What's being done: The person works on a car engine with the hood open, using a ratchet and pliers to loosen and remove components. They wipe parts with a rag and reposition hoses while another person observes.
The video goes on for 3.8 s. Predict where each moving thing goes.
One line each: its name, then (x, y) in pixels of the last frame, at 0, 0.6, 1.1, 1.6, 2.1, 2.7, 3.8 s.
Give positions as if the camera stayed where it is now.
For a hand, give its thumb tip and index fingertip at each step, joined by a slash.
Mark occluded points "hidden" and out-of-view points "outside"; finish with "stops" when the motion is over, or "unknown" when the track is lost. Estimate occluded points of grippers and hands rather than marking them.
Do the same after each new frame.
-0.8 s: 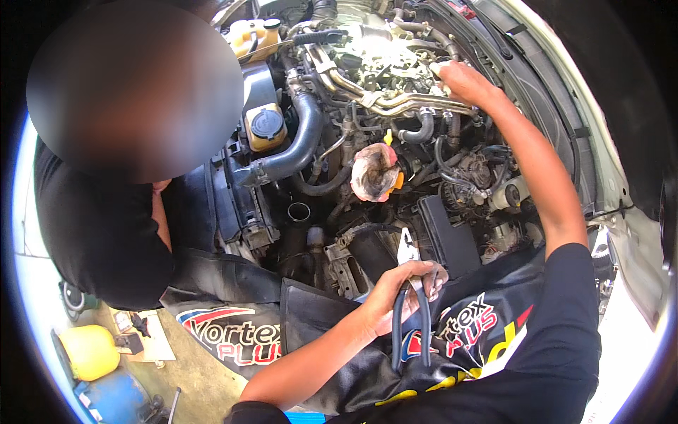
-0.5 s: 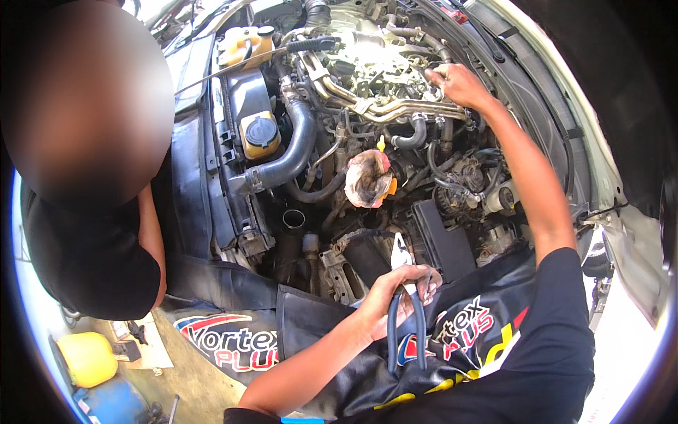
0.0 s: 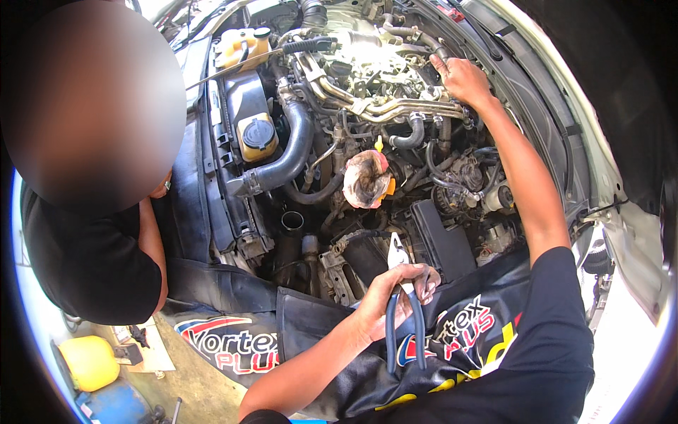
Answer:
blue-handled pliers: (403, 294) (402, 293) (394, 287) (410, 288) (377, 263) (371, 278) (376, 269)
left hand: (419, 266)/(416, 293) (414, 264)/(415, 291) (398, 252)/(401, 280) (409, 247)/(419, 271) (380, 232)/(395, 249) (388, 255)/(392, 277) (397, 248)/(399, 277)
right hand: (427, 60)/(445, 76) (424, 72)/(444, 86) (430, 234)/(427, 214) (434, 281)/(435, 266) (420, 230)/(419, 221) (369, 25)/(367, 22) (385, 18)/(376, 12)

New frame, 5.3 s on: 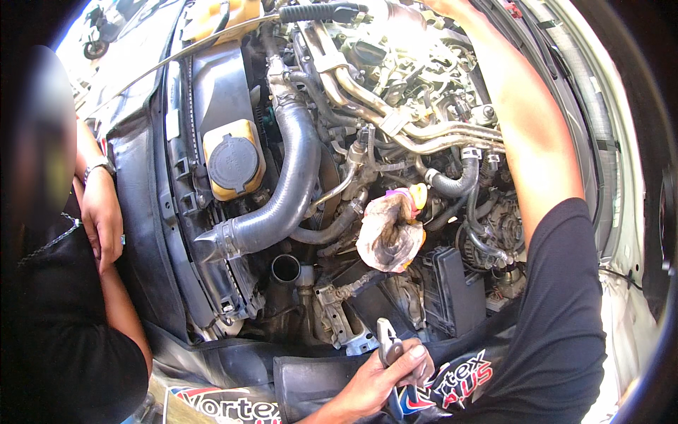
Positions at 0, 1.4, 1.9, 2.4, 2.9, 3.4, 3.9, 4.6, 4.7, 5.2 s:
blue-handled pliers: (394, 365) (389, 363) (392, 361) (407, 365) (407, 366) (397, 362) (358, 325) (290, 350) (291, 347) (334, 353)
dirty pink and yellow rag: (392, 230) (392, 230) (392, 230) (392, 230) (392, 230) (392, 230) (392, 238) (288, 304) (289, 300) (361, 348)
left hand: (418, 346)/(414, 374) (416, 345)/(411, 374) (421, 345)/(412, 374) (440, 350)/(427, 371) (439, 350)/(427, 368) (421, 339)/(412, 360) (362, 301)/(384, 296) (276, 322)/(293, 303) (277, 320)/(294, 298) (360, 358)/(358, 348)
right hand: outside outside outside/(444, 1) (520, 119)/(509, 88) (488, 103)/(474, 90) (493, 109)/(493, 100) (430, 263)/(425, 256) (367, 331)/(385, 286) (365, 332)/(384, 287) (375, 342)/(372, 310)

